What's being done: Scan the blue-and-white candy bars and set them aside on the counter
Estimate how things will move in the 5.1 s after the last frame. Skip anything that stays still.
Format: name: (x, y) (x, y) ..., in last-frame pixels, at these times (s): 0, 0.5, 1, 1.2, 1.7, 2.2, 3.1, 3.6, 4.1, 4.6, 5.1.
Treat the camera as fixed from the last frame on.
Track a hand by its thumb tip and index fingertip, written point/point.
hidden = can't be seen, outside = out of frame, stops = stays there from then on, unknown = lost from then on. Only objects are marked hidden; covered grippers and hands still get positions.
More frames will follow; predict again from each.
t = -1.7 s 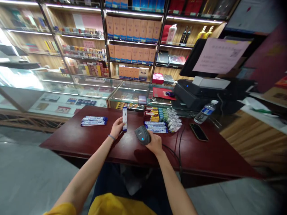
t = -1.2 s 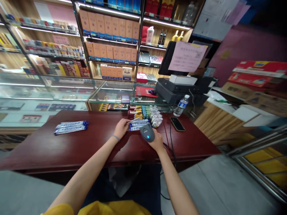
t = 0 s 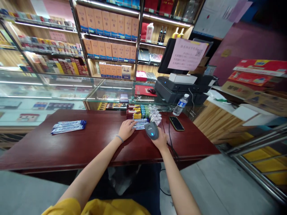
gray handheld barcode scanner: (152, 130) (127, 132) (110, 136) (110, 136) (111, 135) (122, 131) (129, 133) (150, 130) (158, 131) (157, 132) (152, 129)
blue-and-white candy bar: hidden hidden hidden hidden (70, 128) (101, 118) (108, 119) (127, 118) (140, 121) (140, 121) (138, 121)
left hand: (135, 128)/(138, 122) (97, 130)/(99, 122) (70, 133)/(72, 125) (68, 132)/(71, 126) (68, 132)/(73, 129) (100, 124)/(101, 121) (107, 124)/(108, 120) (122, 121)/(123, 119) (137, 124)/(138, 124) (137, 125)/(140, 125) (132, 122)/(134, 120)
right hand: (151, 134)/(154, 127) (128, 136)/(129, 128) (113, 138)/(112, 131) (112, 138)/(113, 131) (114, 137)/(114, 130) (123, 135)/(124, 128) (131, 137)/(131, 129) (151, 134)/(153, 127) (158, 133)/(160, 127) (157, 133)/(159, 127) (151, 133)/(155, 126)

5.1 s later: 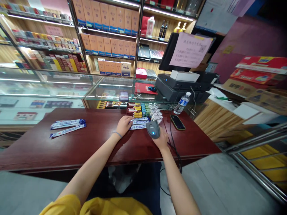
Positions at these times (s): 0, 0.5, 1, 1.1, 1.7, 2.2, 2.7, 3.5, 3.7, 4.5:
gray handheld barcode scanner: (153, 129) (130, 131) (121, 134) (121, 134) (122, 134) (127, 132) (129, 132) (158, 132) (162, 132) (159, 132)
blue-and-white candy bar: (68, 131) (68, 131) (68, 131) (69, 130) (77, 129) (108, 119) (110, 119) (138, 125) (141, 125) (141, 127)
left hand: (132, 122)/(135, 119) (94, 125)/(97, 121) (72, 132)/(71, 127) (71, 132)/(70, 127) (74, 130)/(77, 130) (107, 125)/(108, 120) (109, 125)/(110, 120) (132, 128)/(136, 123) (138, 128)/(142, 124) (140, 131)/(141, 126)
right hand: (153, 133)/(156, 125) (131, 134)/(132, 127) (124, 135)/(124, 129) (124, 135)/(124, 130) (124, 136)/(125, 129) (129, 136)/(130, 127) (130, 138)/(131, 129) (158, 136)/(160, 129) stops

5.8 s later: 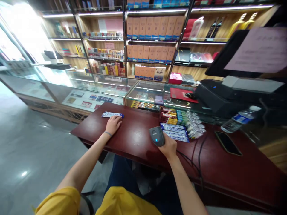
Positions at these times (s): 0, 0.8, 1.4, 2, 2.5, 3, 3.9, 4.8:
gray handheld barcode scanner: (157, 136) (153, 138) (158, 135) (162, 140) (181, 141) (204, 147) (192, 141) (144, 128)
blue-and-white candy bar: hidden (113, 116) (133, 115) (146, 120) (156, 120) (176, 130) (175, 129) hidden
left hand: (121, 121)/(122, 117) (109, 119)/(112, 116) (133, 120)/(133, 117) (145, 126)/(146, 122) (151, 124)/(153, 119) (171, 134)/(175, 131) (169, 131)/(171, 128) (117, 123)/(119, 119)
right hand: (159, 139)/(161, 132) (158, 140)/(157, 133) (160, 139)/(162, 132) (164, 145)/(165, 138) (180, 145)/(185, 137) (202, 150)/(209, 144) (191, 146)/(196, 139) (145, 133)/(146, 127)

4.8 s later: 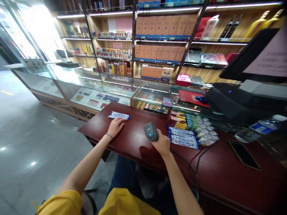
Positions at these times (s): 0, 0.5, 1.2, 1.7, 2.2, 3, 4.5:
gray handheld barcode scanner: (151, 131) (151, 132) (159, 135) (163, 141) (172, 142) (214, 152) (176, 141)
blue-and-white candy bar: (118, 117) (120, 119) (141, 119) (150, 122) (149, 121) (188, 132) hidden
left hand: (124, 123)/(126, 120) (118, 120)/(120, 118) (139, 119)/(141, 119) (148, 127)/(149, 127) (149, 124)/(149, 121) (178, 131)/(182, 130) (153, 125)/(155, 122)
right hand: (152, 136)/(154, 130) (152, 136)/(154, 130) (160, 140)/(162, 133) (165, 147)/(166, 141) (173, 148)/(176, 139) (212, 157)/(218, 150) (176, 145)/(180, 138)

